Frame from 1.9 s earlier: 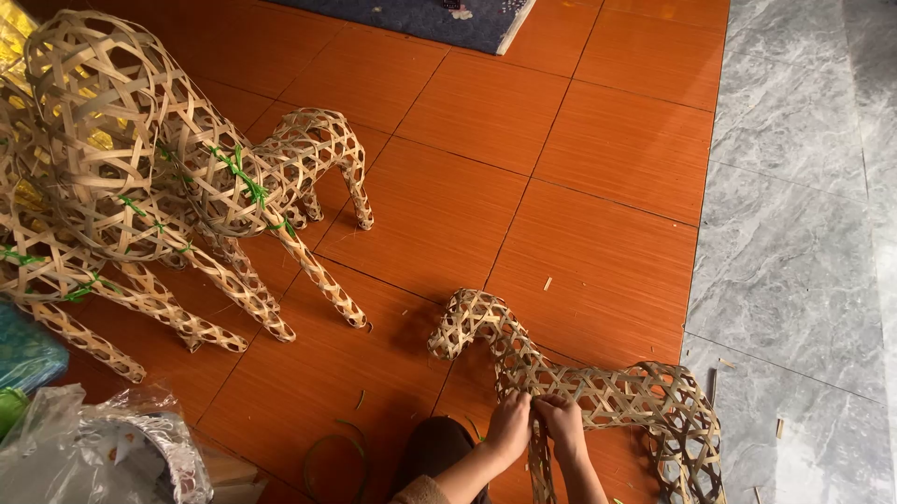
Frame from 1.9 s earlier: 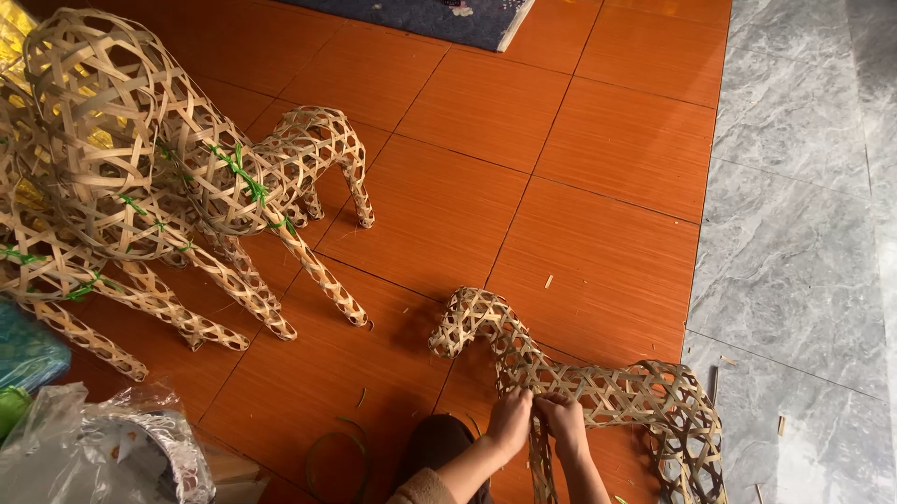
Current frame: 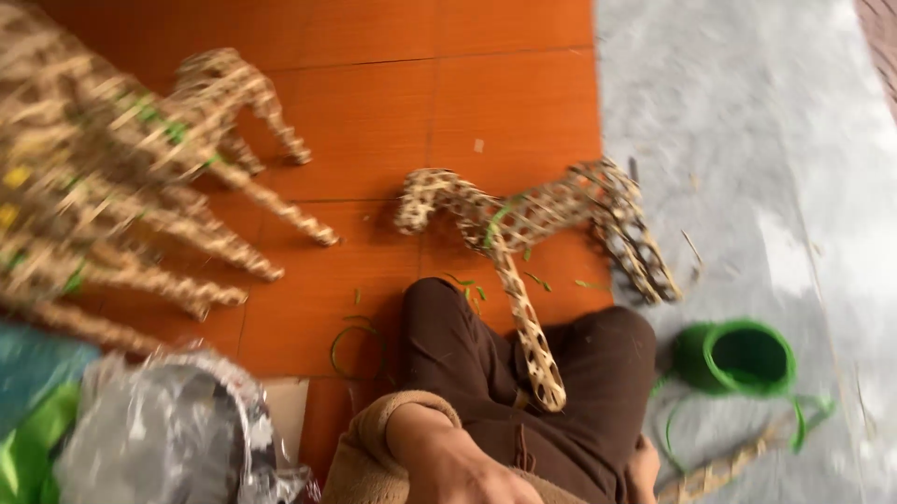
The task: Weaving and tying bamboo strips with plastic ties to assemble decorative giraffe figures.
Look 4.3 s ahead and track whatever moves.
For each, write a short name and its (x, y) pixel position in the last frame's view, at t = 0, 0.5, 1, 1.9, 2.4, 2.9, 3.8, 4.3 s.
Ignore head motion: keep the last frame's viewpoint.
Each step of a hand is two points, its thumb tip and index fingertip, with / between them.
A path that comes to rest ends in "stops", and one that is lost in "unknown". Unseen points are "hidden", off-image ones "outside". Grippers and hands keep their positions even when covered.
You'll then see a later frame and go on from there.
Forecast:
woven bamboo leg tube: (718, 469) (689, 501) outside stops
scissors: hidden (611, 503) (611, 503) (663, 374) (568, 274) (529, 243) (632, 478) hidden
right hand: (629, 447)/(628, 446) (637, 494)/(636, 501) outside/(610, 503) (661, 391)/(640, 383) (557, 284)/(572, 282) (535, 257)/(541, 253) (630, 492)/(633, 484) (655, 314)/(651, 318)

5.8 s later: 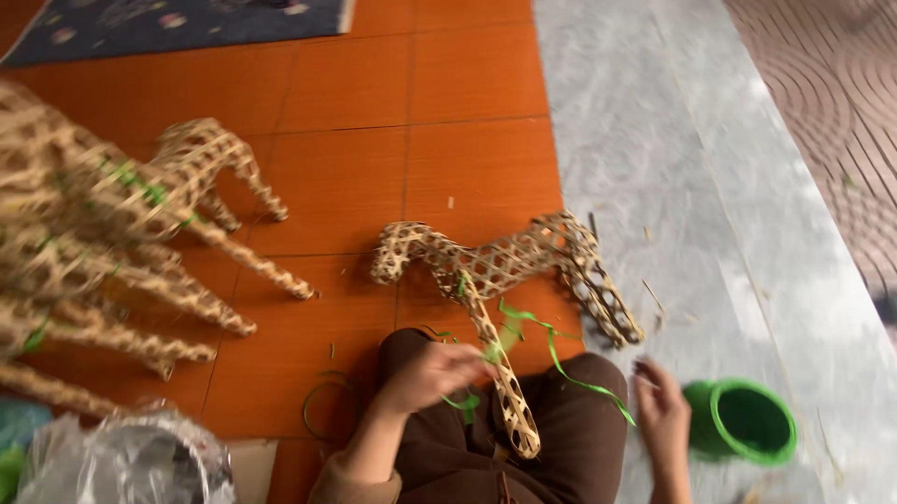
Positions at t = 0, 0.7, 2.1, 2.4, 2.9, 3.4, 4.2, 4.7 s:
woven bamboo giraffe frame: (502, 262) (502, 262) (506, 264) (490, 216) (537, 227) (553, 257) (540, 259) (556, 259)
long green plastic tie: (540, 336) (562, 362) (537, 354) (535, 341) (512, 279) (514, 269) (537, 248) (551, 316)
left hand: (482, 365)/(493, 376) (460, 384)/(462, 392) (439, 254)/(427, 256) (434, 195)/(430, 199) (501, 245)/(494, 240) (509, 245)/(505, 232) (514, 226)/(511, 226) (532, 236)/(527, 230)
right hand: (638, 386)/(645, 364) (641, 345)/(642, 345) (542, 349)/(543, 347) (524, 328)/(528, 321) (501, 284)/(510, 250) (498, 265)/(495, 257) (543, 264)/(538, 270) (521, 230)/(525, 230)

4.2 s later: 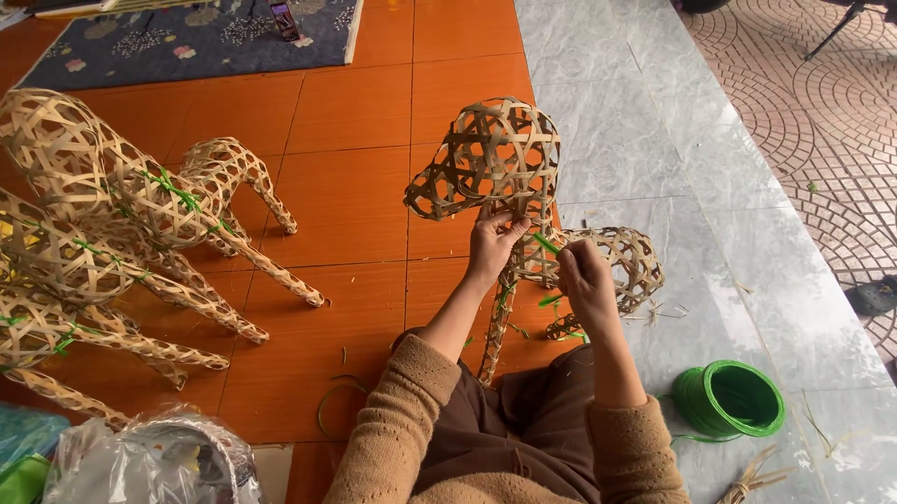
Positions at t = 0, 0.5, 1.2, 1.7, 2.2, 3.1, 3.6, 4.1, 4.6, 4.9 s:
woven bamboo giraffe frame: (554, 255) (566, 253) (582, 274) (580, 275) (577, 278) (549, 271) (562, 260) (556, 255) (556, 255) (545, 252)
long green plastic tie: (548, 246) (562, 309) (532, 307) (541, 314) (551, 310) (552, 305) (554, 308) (557, 311) (542, 240) (538, 285)
left hand: (533, 222)/(529, 223) (550, 229)/(545, 225) (540, 228)/(544, 232) (530, 226)/(530, 224) (539, 223)/(545, 226) (507, 245)/(496, 252) (537, 231)/(532, 248) (529, 225)/(529, 237) (537, 230)/(544, 227) (536, 235)/(542, 225)
right hand: (563, 252)/(558, 258) (540, 224)/(543, 224) (545, 222)/(538, 222) (544, 221)/(541, 229) (549, 222)/(550, 233) (534, 224)/(529, 224) (545, 229)/(544, 220) (552, 222)/(546, 220) (545, 249)/(557, 213) (548, 236)/(535, 209)

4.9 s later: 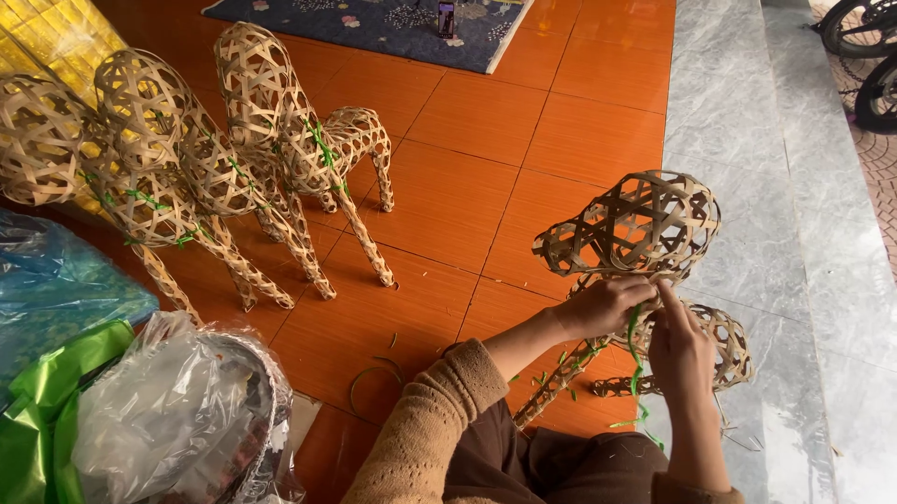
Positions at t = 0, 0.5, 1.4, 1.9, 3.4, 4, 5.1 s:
woven bamboo giraffe frame: (659, 329) (665, 325) (657, 319) (658, 316) (660, 311) (652, 305) (648, 311)
long green plastic tie: (635, 357) (626, 347) (620, 345) (620, 343) (694, 317) (683, 293) (639, 299)
left hand: (650, 306)/(660, 299) (619, 299)/(628, 304) (618, 281)/(621, 291) (637, 302)/(644, 308) (644, 304)/(644, 299) (633, 289)/(636, 273) (613, 348)/(619, 352)
right hand: (666, 314)/(663, 282) (640, 308)/(642, 301) (677, 294)/(673, 293) (667, 292)/(667, 300) (650, 299)/(644, 283) (644, 290)/(640, 282) (638, 319)/(641, 312)

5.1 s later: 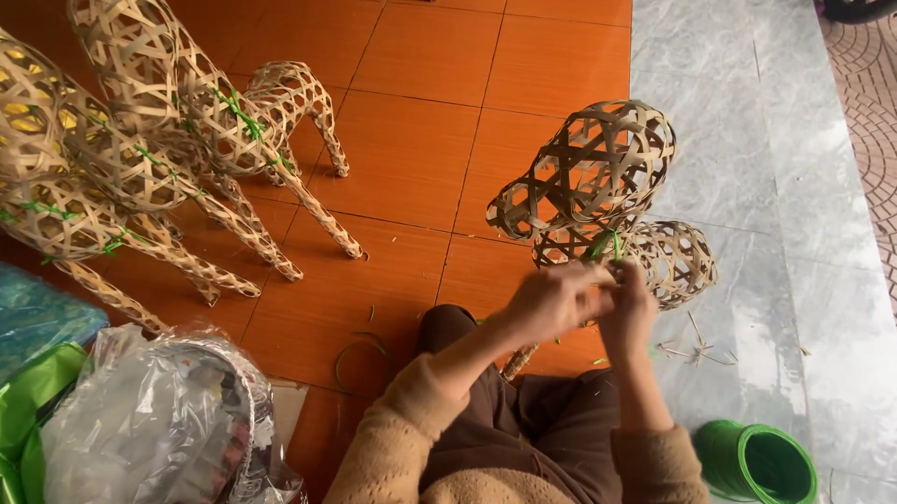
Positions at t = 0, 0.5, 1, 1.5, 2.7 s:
scissors: hidden hidden hidden outside (706, 454)
long green plastic tie: (610, 249) (614, 312) (624, 327) (618, 368) (574, 313)
right hand: (610, 270)/(612, 262) (574, 373)/(583, 351) (586, 397)/(593, 382) (582, 428)/(581, 411) (656, 465)/(695, 437)

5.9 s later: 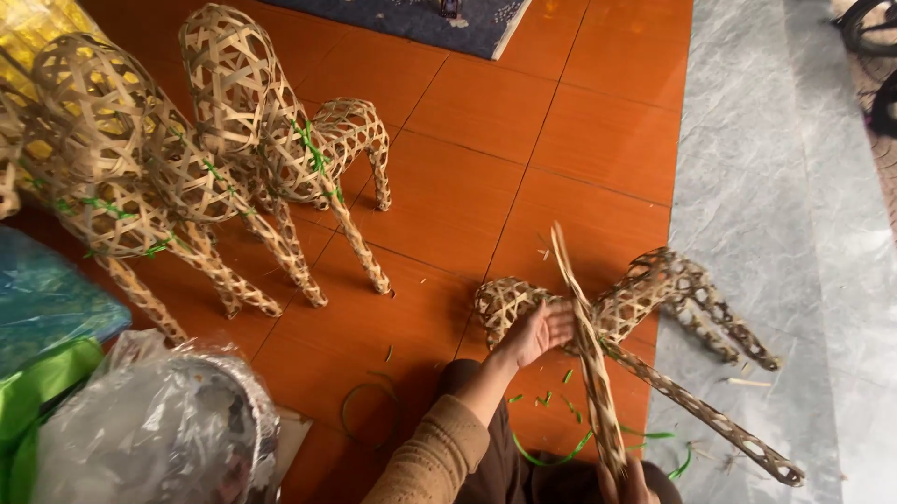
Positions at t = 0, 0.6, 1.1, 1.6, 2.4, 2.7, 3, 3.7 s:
woven bamboo leg tube: (597, 385) (523, 334) (420, 344) (429, 318) (380, 410) outside (382, 415) (438, 462)
left hand: (544, 296)/(574, 307) (474, 254)/(506, 241) (407, 297)/(445, 247) (456, 253)/(456, 255) (383, 420)/(380, 414) (378, 423)/(384, 420) (395, 399)/(398, 391) (488, 446)/(483, 435)
right hand: (612, 473)/(604, 455) (535, 442)/(566, 396) (418, 454)/(432, 422) (438, 464)/(447, 399) (615, 437)/(633, 417) (605, 471)/(608, 464) (554, 445)/(552, 435) (544, 445)/(544, 456)

